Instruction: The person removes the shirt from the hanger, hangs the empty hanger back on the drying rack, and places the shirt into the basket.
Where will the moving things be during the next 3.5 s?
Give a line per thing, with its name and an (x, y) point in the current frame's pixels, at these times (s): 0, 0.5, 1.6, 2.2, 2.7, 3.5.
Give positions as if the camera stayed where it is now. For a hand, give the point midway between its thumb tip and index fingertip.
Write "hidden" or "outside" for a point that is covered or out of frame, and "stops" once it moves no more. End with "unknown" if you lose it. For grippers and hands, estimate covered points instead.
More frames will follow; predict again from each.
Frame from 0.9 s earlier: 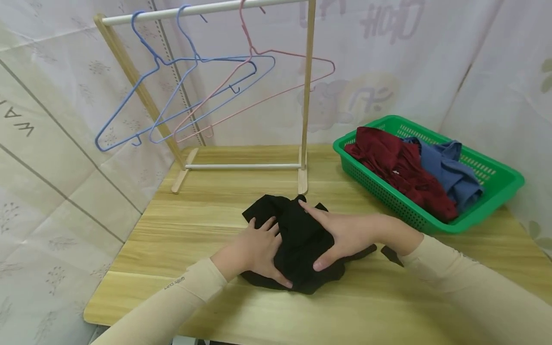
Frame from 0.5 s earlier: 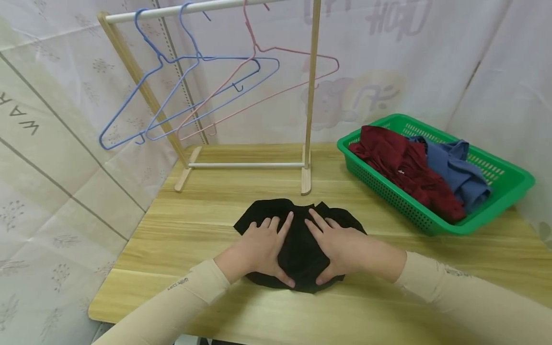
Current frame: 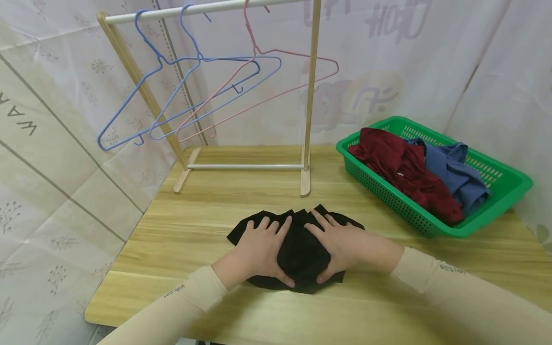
black shirt: (299, 250) (299, 251) (299, 252) (299, 252) (297, 251) (324, 227)
left hand: (303, 251) (299, 252) (299, 255) (299, 254) (293, 256) (318, 229)
right hand: (320, 251) (320, 254) (319, 255) (319, 255) (320, 255) (360, 227)

